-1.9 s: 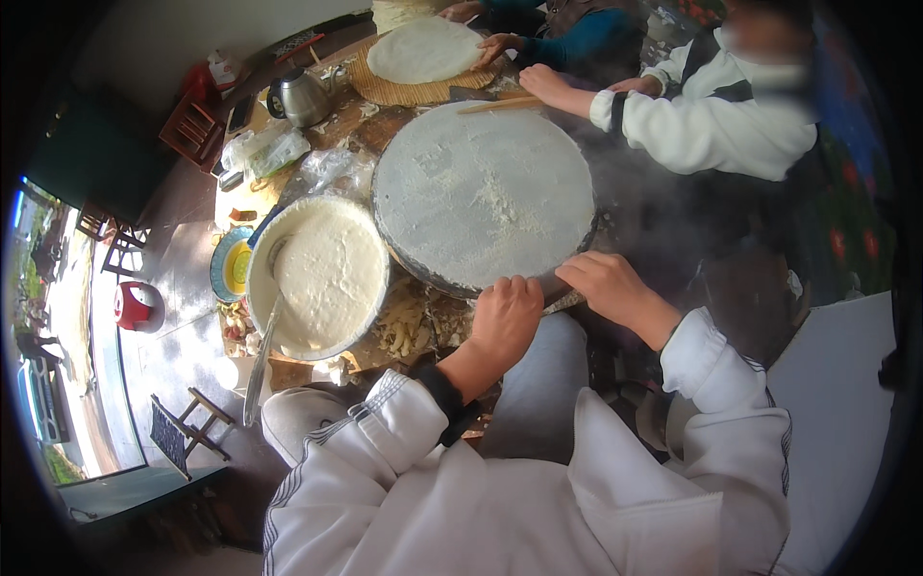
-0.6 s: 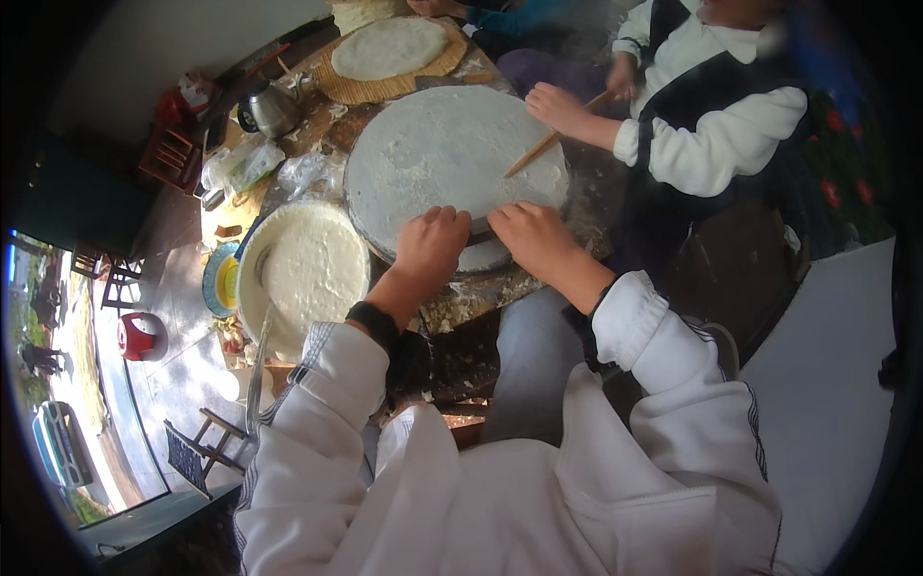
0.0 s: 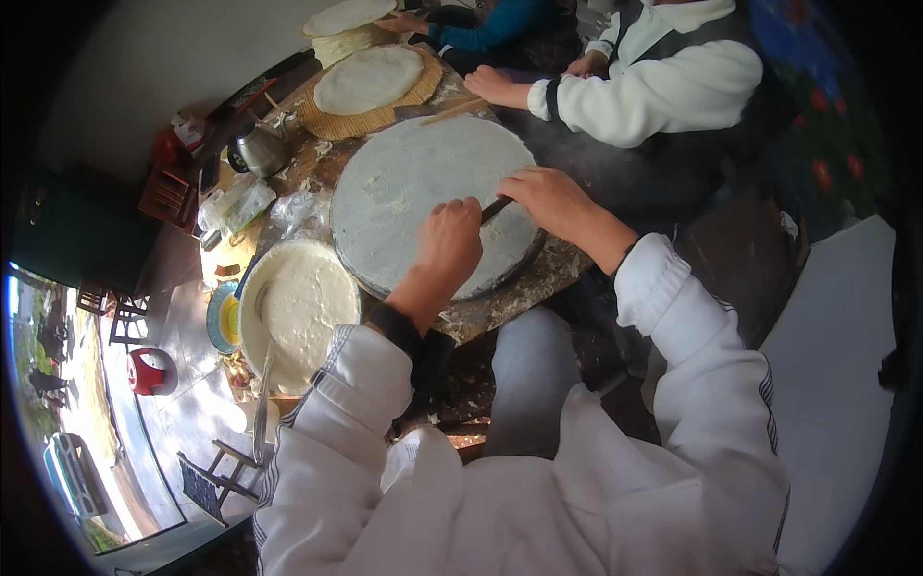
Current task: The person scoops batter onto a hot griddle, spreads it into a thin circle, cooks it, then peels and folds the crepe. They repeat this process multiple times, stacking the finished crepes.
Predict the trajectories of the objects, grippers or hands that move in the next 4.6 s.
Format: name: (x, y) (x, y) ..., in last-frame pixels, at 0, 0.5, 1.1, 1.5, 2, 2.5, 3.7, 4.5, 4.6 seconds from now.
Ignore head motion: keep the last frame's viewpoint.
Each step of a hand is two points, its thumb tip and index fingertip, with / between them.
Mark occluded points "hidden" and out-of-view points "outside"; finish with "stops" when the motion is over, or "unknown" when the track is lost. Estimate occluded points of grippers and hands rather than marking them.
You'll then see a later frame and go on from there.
dark half-round scraper: (493, 209) (483, 155) (519, 258) (466, 274) (376, 155) (379, 201) (473, 242) (409, 164) (412, 178)
left hand: (463, 225)/(467, 221) (462, 171)/(463, 167) (489, 267)/(495, 263) (430, 286)/(436, 280) (344, 167)/(359, 154) (350, 205)/(358, 204) (434, 254)/(440, 250) (384, 177)/(385, 177) (386, 193)/(387, 191)
right hand: (516, 197)/(508, 194) (499, 147)/(496, 147) (542, 263)/(542, 261) (504, 260)/(492, 256) (398, 143)/(395, 142) (407, 194)/(405, 192) (510, 233)/(498, 228) (431, 146)/(429, 147) (434, 161)/(432, 161)

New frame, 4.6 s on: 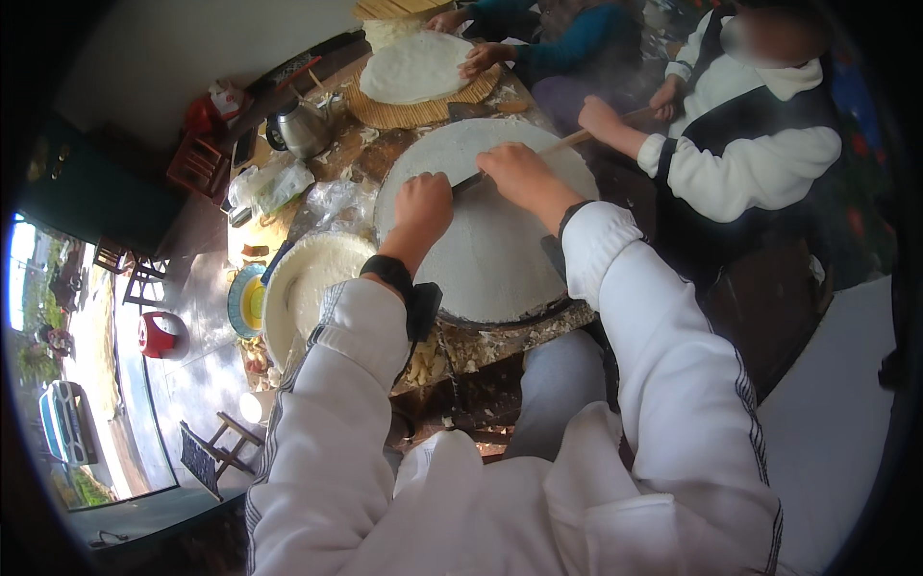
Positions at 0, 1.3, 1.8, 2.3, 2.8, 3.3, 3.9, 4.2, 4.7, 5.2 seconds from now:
dark half-round scraper: (467, 184) (498, 188) (472, 165) (562, 254) (533, 326) (399, 172) (416, 194) (422, 232) (449, 302) (440, 239)
left hand: (437, 195)/(438, 193) (469, 212)/(469, 204) (457, 185)/(454, 182) (531, 255)/(535, 254) (493, 318)/(504, 313) (370, 182)/(383, 164) (392, 187)/(400, 188) (397, 223)/(403, 224) (421, 298)/(423, 294) (428, 377)/(409, 351)
right hand: (493, 169)/(490, 169) (527, 170)/(523, 171) (486, 147)/(487, 149) (590, 249)/(591, 249) (568, 323)/(568, 320) (436, 165)/(431, 161) (450, 195)/(448, 193) (461, 237)/(458, 234) (490, 305)/(485, 301) (455, 250)/(467, 222)

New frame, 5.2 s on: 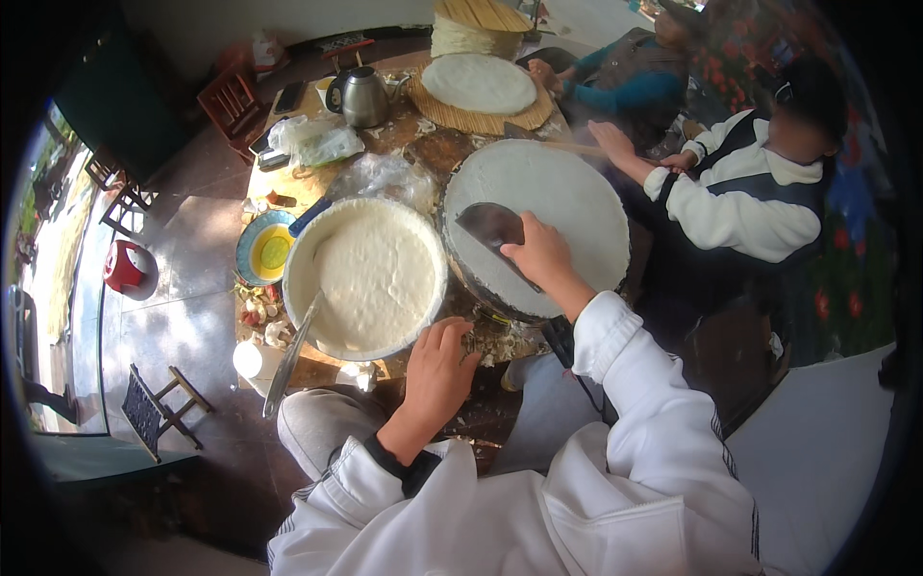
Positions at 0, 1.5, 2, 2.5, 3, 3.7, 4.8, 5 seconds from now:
dark half-round scraper: (496, 235) (579, 291) (503, 264) (525, 318) (520, 216) (517, 198) (585, 326) (585, 314)
left hand: (474, 355)/(467, 325) (440, 409)/(436, 399) (437, 410)/(432, 400) (439, 411)/(434, 401) (436, 410)/(432, 403) (441, 408)/(437, 401) (470, 411)/(465, 397) (462, 418)/(457, 404)
right hand: (508, 248)/(524, 227) (581, 300)/(604, 293) (516, 289)/(520, 246) (539, 337)/(544, 306) (526, 219)/(552, 212) (517, 198)/(543, 197) (600, 340)/(587, 331) (594, 326)/(587, 314)

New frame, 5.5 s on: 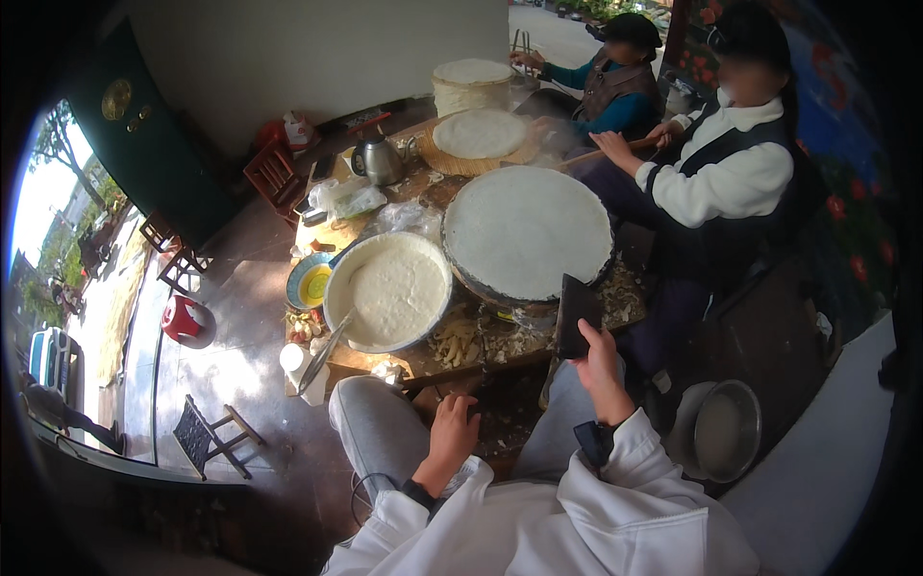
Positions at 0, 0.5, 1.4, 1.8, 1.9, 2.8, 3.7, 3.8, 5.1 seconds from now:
dark half-round scraper: (578, 314) (572, 309) (578, 303) (577, 304) (572, 307) (622, 279) (601, 325) (625, 325) (618, 331)
large thin crepe: (526, 232) (526, 232) (526, 232) (526, 232) (526, 232) (526, 232) (526, 232) (526, 232) (516, 178)
left hand: (477, 417)/(472, 400) (476, 416)/(471, 401) (485, 411)/(481, 396) (485, 407)/(479, 391) (487, 408)/(480, 391) (512, 348)/(495, 298) (517, 365)/(496, 322) (521, 368)/(504, 326) (543, 286)/(513, 243)
right hand: (582, 320)/(580, 313) (577, 317)/(575, 312) (592, 302)/(585, 303) (591, 306)/(586, 305) (586, 313)/(583, 308) (627, 286)/(622, 285) (614, 323)/(610, 322) (637, 326)/(633, 327) (623, 339)/(626, 327)

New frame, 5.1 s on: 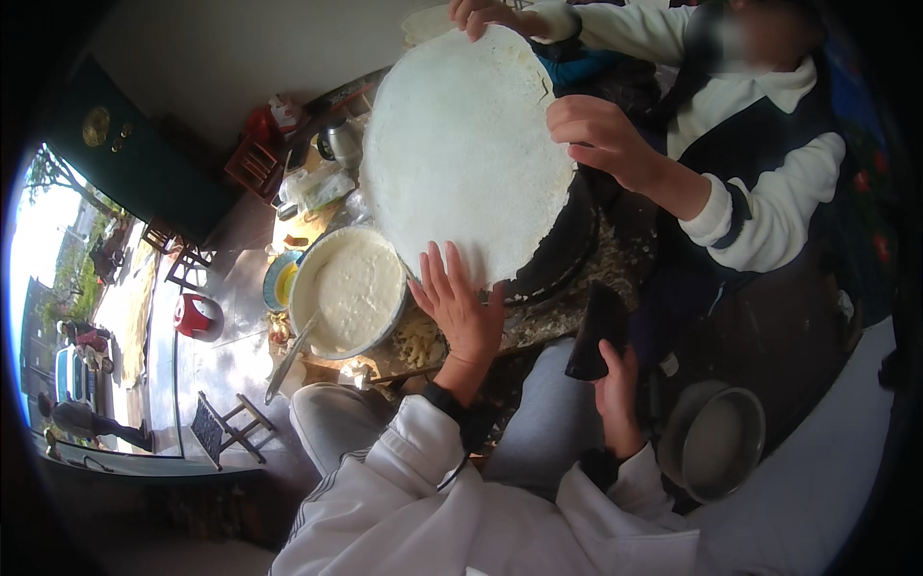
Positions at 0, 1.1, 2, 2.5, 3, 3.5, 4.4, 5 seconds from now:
dark half-round scraper: (598, 331) (588, 355) (504, 293) hidden hidden hidden hidden hidden
large thin crepe: (469, 156) (452, 196) (470, 232) (464, 234) (473, 224) (483, 229) (486, 256) (493, 233)
left hand: (498, 287)/(449, 245) (418, 190)/(413, 189) (468, 301)/(472, 290) (403, 220)/(441, 246) (428, 258)/(420, 218) (461, 300)/(457, 255) (426, 327)/(407, 294) (460, 265)/(443, 267)
right hand: (602, 343)/(609, 325) (600, 368)/(600, 345) (529, 306)/(517, 281) (510, 208)/(518, 197) (503, 189)/(505, 178) (487, 251)/(506, 209) (515, 319)/(498, 305) (515, 267)/(550, 237)

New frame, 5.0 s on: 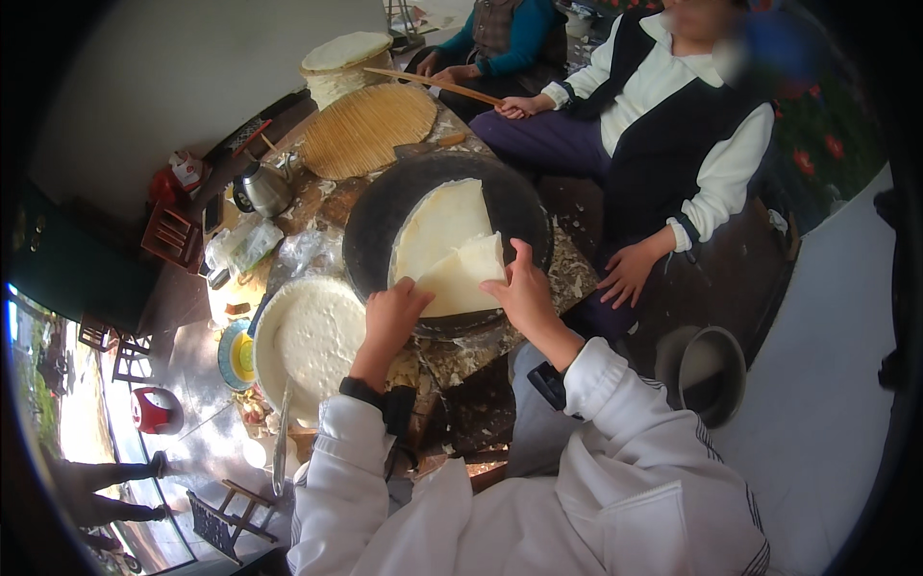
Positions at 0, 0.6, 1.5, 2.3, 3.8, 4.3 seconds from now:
large thin crepe: (448, 253) (443, 273) (467, 214) (482, 216) (458, 304) (457, 304)
left hand: (428, 295)/(410, 301) (445, 347)/(457, 313) (471, 298)/(480, 259) (474, 253)/(461, 214) (432, 359)/(448, 342) (432, 356)/(430, 325)
right hand: (484, 283)/(510, 245) (495, 340)/(481, 291) (494, 247)/(486, 248) (519, 259)/(511, 241) (475, 354)/(444, 300) (499, 365)/(459, 313)

